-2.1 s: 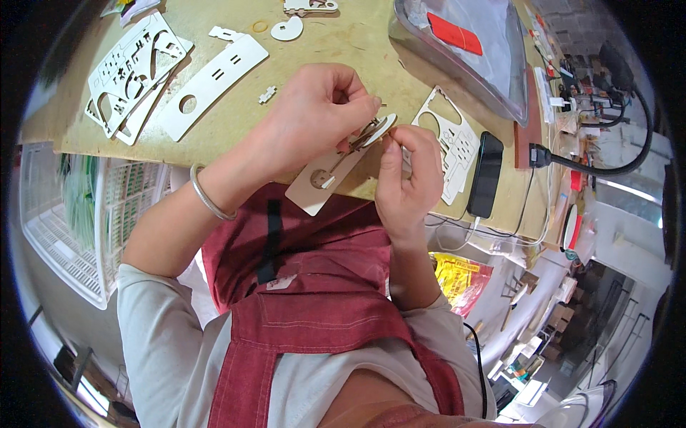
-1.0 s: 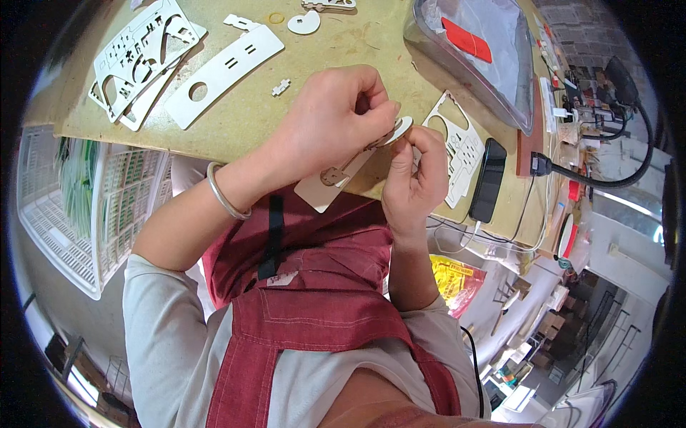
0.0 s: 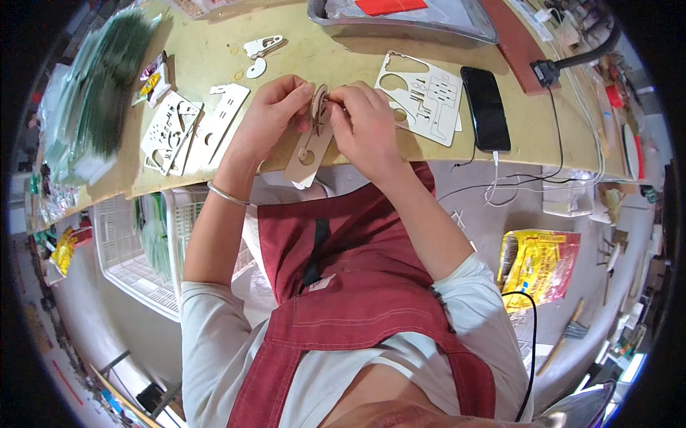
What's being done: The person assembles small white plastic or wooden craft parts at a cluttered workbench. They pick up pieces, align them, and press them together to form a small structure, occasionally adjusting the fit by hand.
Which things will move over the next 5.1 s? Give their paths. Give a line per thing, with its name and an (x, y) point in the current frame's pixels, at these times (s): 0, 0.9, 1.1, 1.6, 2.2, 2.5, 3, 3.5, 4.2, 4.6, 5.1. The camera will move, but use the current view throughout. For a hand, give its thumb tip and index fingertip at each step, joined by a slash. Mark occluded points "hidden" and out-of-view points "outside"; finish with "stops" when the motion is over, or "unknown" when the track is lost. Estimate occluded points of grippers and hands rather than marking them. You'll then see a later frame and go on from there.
wooden model assembly with base plate and cam disc: (313, 141) (305, 144) (310, 143) (310, 147) (304, 150) (299, 148) (296, 148) (307, 143) (297, 148) (301, 149) (302, 151)
left hand: (310, 85)/(311, 101) (292, 93)/(292, 98) (304, 110)/(296, 95) (299, 111)/(293, 97) (294, 112)/(287, 97) (291, 113)/(285, 97) (292, 111)/(285, 95) (278, 106)/(287, 92) (273, 106)/(281, 97) (277, 107)/(285, 102) (279, 106)/(288, 104)
right hand: (331, 109)/(333, 101) (319, 115)/(323, 111) (318, 114)/(323, 110) (316, 112)/(320, 108) (312, 114)/(315, 110) (309, 114)/(313, 112) (309, 110)/(315, 110) (311, 106)/(317, 105) (310, 108)/(316, 106) stops

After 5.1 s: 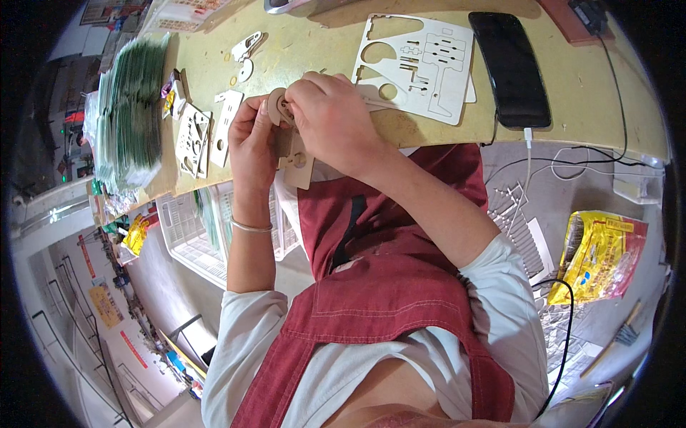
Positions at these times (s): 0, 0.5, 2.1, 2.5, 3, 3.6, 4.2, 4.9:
wooden model assembly with base plate and cam disc: (294, 146) (297, 145) (293, 140) (267, 151) (267, 151) (267, 151) (345, 128) (322, 140)
small slotted wooden clip: hidden hidden (292, 95) (275, 112) (269, 168) (272, 167) (290, 99) (297, 98)
left hand: (265, 105)/(276, 100) (275, 107)/(284, 103) (290, 106)/(288, 93) (273, 125)/(275, 108) (270, 177)/(255, 169) (265, 177)/(269, 157) (287, 108)/(284, 96) (294, 105)/(294, 95)
right hand: (292, 107)/(294, 104) (295, 112)/(296, 106) (338, 91)/(339, 82) (332, 97)/(320, 68) (274, 172)/(276, 160) (316, 151)/(323, 156) (348, 80)/(343, 61) (342, 82)/(347, 71)

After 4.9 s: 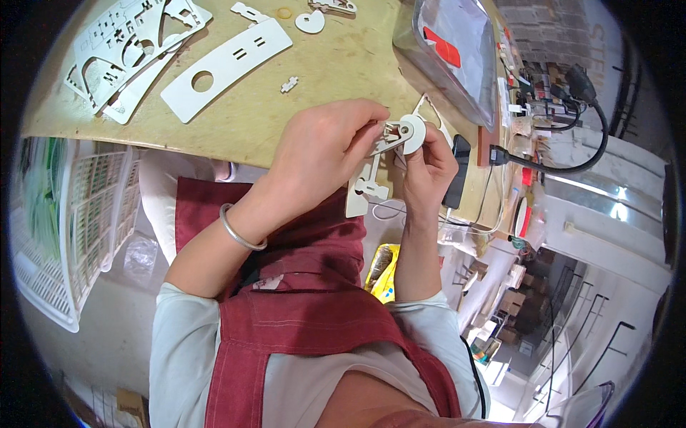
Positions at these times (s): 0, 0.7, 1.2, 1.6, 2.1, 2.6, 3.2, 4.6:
wooden model assembly with base plate and cam disc: (370, 173) (381, 174) (377, 179) (373, 183) (381, 188) (377, 187) (365, 174) (318, 147)
small slotted wooden clip: (389, 128) (405, 132) (398, 130) (406, 132) (417, 140) (406, 137) (397, 129) (354, 106)
left hand: (378, 130)/(379, 118) (394, 135)/(396, 123) (389, 132)/(390, 123) (394, 134)/(395, 124) (400, 145)/(405, 128) (396, 143)/(401, 130) (386, 132)/(390, 121) (353, 101)/(356, 96)
right hand: (404, 136)/(403, 126) (418, 140)/(415, 123) (415, 142)/(413, 125) (412, 142)/(410, 127) (422, 148)/(423, 129) (410, 146)/(411, 134) (404, 143)/(408, 137) (369, 129)/(377, 126)

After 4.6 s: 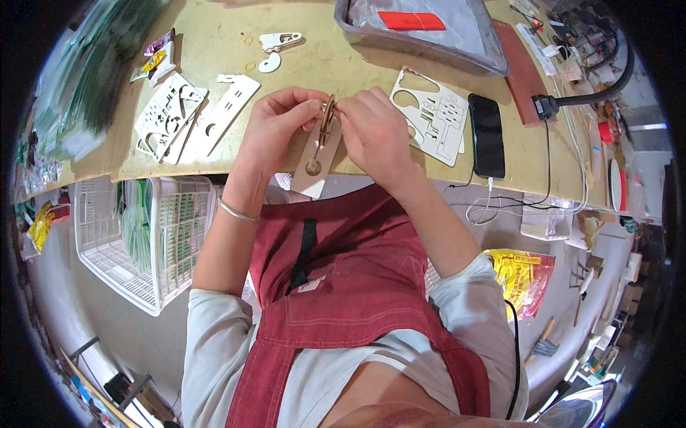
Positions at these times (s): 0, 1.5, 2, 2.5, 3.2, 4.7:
wooden model assembly with base plate and cam disc: (319, 150) (318, 148) (319, 144) (318, 127) (316, 131) (311, 130)
left hand: (317, 104)/(324, 99) (318, 110)/(321, 99) (294, 130)/(293, 114) (307, 167)/(290, 152) (306, 165)/(287, 149) (304, 160)/(270, 125)
right hand: (342, 119)/(343, 114) (347, 119)/(346, 109) (346, 112)/(349, 105) (350, 102)/(351, 105) stops

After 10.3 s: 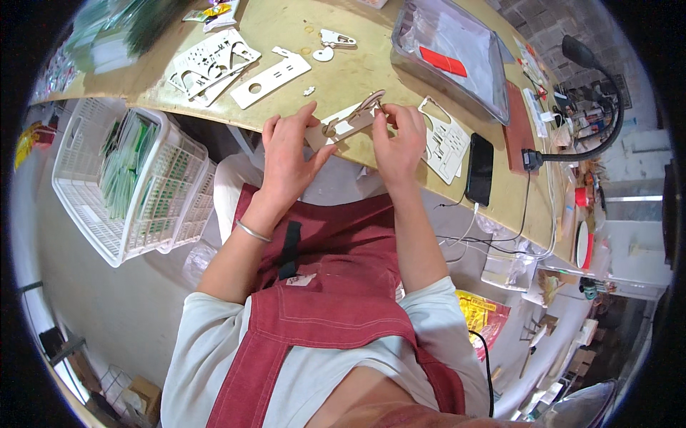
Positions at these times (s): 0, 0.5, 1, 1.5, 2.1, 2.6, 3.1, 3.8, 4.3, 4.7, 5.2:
small slotted wooden clip: hidden hidden hidden hidden hidden hidden hidden hidden (364, 96) (353, 83) hidden

